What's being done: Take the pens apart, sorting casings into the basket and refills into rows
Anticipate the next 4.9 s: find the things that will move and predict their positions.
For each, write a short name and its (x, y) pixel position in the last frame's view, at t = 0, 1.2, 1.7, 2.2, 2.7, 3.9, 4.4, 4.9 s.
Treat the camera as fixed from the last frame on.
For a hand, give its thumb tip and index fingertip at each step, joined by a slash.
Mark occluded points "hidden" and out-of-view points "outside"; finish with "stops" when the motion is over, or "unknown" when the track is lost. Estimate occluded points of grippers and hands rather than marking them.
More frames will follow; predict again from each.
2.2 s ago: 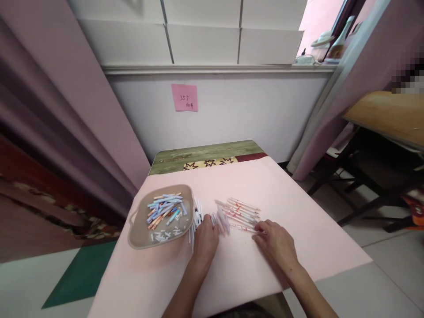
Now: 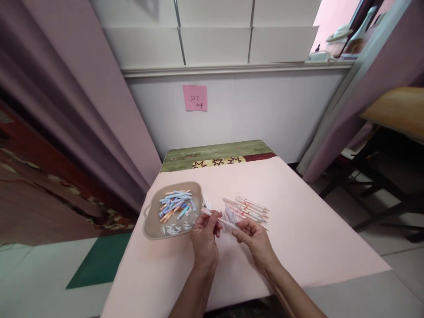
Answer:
pink patterned pen: (216, 217) (194, 207) (228, 223) hidden hidden hidden hidden hidden
pink patterned pen: (252, 223) (252, 223) (248, 218) (246, 215) (247, 216) (229, 222) (224, 220) (192, 209)
left hand: (218, 212)/(216, 216) (206, 209)/(200, 212) (222, 221)/(219, 215) (222, 224)/(223, 220) (217, 224)/(220, 225) (228, 216)/(228, 215) (225, 214)/(224, 213) (204, 210)/(203, 210)
right hand: (233, 230)/(238, 228) (225, 221)/(228, 224) (240, 228)/(243, 232) (256, 216)/(255, 217) (260, 223)/(260, 226) (240, 222)/(234, 239) (237, 230)/(238, 226) (237, 227)/(241, 231)

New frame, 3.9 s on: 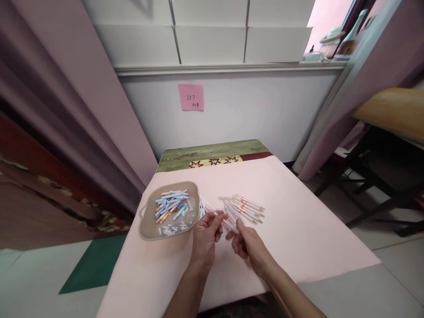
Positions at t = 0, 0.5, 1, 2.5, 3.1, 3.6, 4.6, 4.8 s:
pink patterned pen: (225, 222) (220, 220) (188, 209) hidden hidden hidden hidden hidden
pink patterned pen: hidden hidden hidden (246, 212) (245, 214) (247, 220) (249, 218) (242, 223)
left hand: (224, 216)/(224, 214) (221, 214)/(220, 213) (200, 210)/(199, 210) (213, 223)/(215, 223) (214, 223)/(215, 215) (213, 212)/(215, 214) (204, 230)/(203, 232) (217, 224)/(217, 226)
right hand: (236, 221)/(231, 238) (233, 229)/(234, 225) (233, 226)/(238, 230) (261, 220)/(260, 220) (259, 223)/(260, 226) (262, 234)/(259, 231) (257, 230)/(256, 233) (250, 235)/(251, 238)

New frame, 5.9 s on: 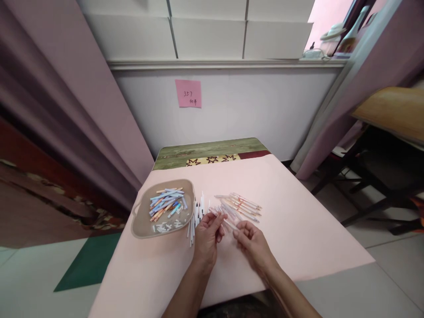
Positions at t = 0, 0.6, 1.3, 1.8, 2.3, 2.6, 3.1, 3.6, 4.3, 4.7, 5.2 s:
pink patterned pen: (225, 221) (215, 215) (204, 202) (189, 201) (221, 214) hidden hidden hidden hidden hidden hidden
pink patterned pen: hidden hidden hidden hidden hidden (241, 209) (245, 210) (227, 223) (223, 219) (219, 216) (215, 216)
white pen refill: hidden (231, 225) (227, 222) (209, 219) hidden hidden hidden hidden hidden hidden hidden
left hand: (224, 216)/(222, 217) (222, 213)/(216, 218) (214, 208)/(209, 210) (198, 211)/(191, 206) (219, 222)/(214, 215) (219, 221)/(219, 216) (225, 217)/(222, 214) (227, 216)/(227, 217) (225, 215)/(223, 216) (222, 213)/(221, 215) (222, 211)/(219, 220)
right hand: (236, 229)/(238, 232) (235, 232)/(239, 230) (237, 231)/(240, 231) (216, 229)/(221, 234) (231, 215)/(232, 215) (252, 218)/(253, 219) (255, 217)/(256, 219) (237, 222)/(231, 239) (232, 231)/(233, 220) (235, 222)/(233, 221) (231, 231)/(235, 230)

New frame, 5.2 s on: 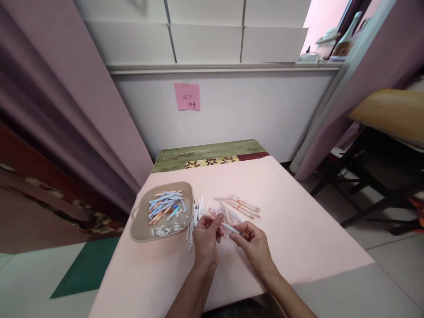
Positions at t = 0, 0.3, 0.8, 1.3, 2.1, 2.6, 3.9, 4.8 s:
pink patterned pen: (215, 219) (208, 212) (209, 217) hidden hidden hidden hidden hidden
white pen refill: (230, 228) (231, 224) (232, 216) (231, 221) (218, 211) hidden hidden hidden
left hand: (222, 214)/(218, 222) (218, 211)/(216, 220) (215, 222)/(208, 213) (209, 229)/(205, 217) (214, 228)/(210, 227) (211, 233)/(208, 232) (220, 199)/(224, 203) (210, 210)/(214, 213)
right hand: (231, 234)/(234, 232) (237, 230)/(239, 230) (240, 222)/(241, 225) (246, 233)/(252, 242) (230, 219)/(230, 215) (232, 199)/(230, 200) (257, 217)/(255, 219) (257, 218)/(255, 217)

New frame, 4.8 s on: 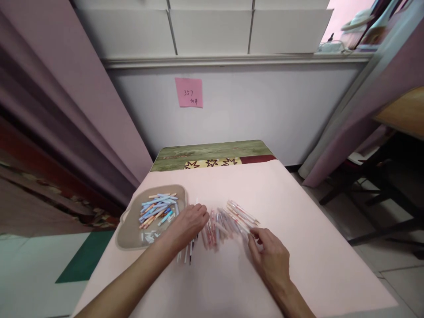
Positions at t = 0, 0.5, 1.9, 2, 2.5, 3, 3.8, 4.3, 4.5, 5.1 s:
orange patterned pen: (242, 225) (214, 234) (189, 224) (192, 224) (197, 236) (212, 242) (220, 233) (222, 233) hidden hidden
orange patterned pen: hidden hidden hidden hidden hidden hidden hidden (237, 215) (238, 215) (233, 227)
left hand: (201, 222)/(205, 226) (214, 225)/(216, 220) (202, 223)/(201, 226) (205, 224)/(202, 229) (208, 241)/(203, 238) (222, 236)/(221, 238) (216, 242)/(210, 239) (210, 238)/(207, 246) (215, 238)/(213, 243) (217, 236)/(215, 226)
right hand: (252, 237)/(251, 235) (229, 246)/(230, 254) (233, 246)/(239, 246) (237, 242)/(243, 244) (241, 246)/(245, 248) (236, 253)/(240, 256) (234, 231)/(235, 228) (247, 220)/(246, 222) (252, 222)/(250, 224) (239, 238)/(241, 242)

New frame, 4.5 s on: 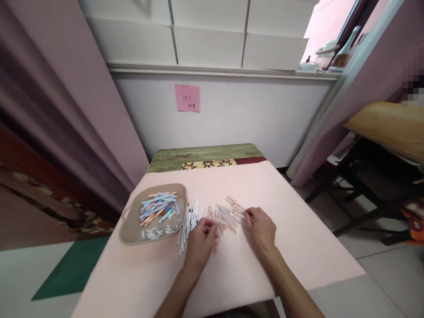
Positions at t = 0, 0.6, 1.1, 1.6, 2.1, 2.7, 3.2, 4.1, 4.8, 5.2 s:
orange patterned pen: (237, 208) (233, 217) (217, 225) (218, 225) (212, 222) (175, 208) (184, 216) (224, 226) hidden hidden
white pen refill: hidden hidden hidden hidden (226, 231) (215, 232) (200, 239) hidden hidden hidden
left hand: (218, 226)/(216, 231) (220, 223)/(217, 216) (217, 222)/(215, 221) (219, 222)/(217, 221) (218, 220)/(214, 222) (189, 211)/(181, 214) (193, 221)/(190, 220) (218, 234)/(212, 226) (217, 227)/(215, 227) (210, 223)/(206, 220)
right hand: (249, 213)/(247, 216) (239, 225)/(241, 229) (225, 240)/(229, 234) (231, 230)/(229, 242) (226, 235)/(228, 236) (217, 237)/(223, 247) (211, 252)/(216, 265) (235, 231)/(237, 239) (251, 215)/(252, 215) (249, 215)/(250, 220)

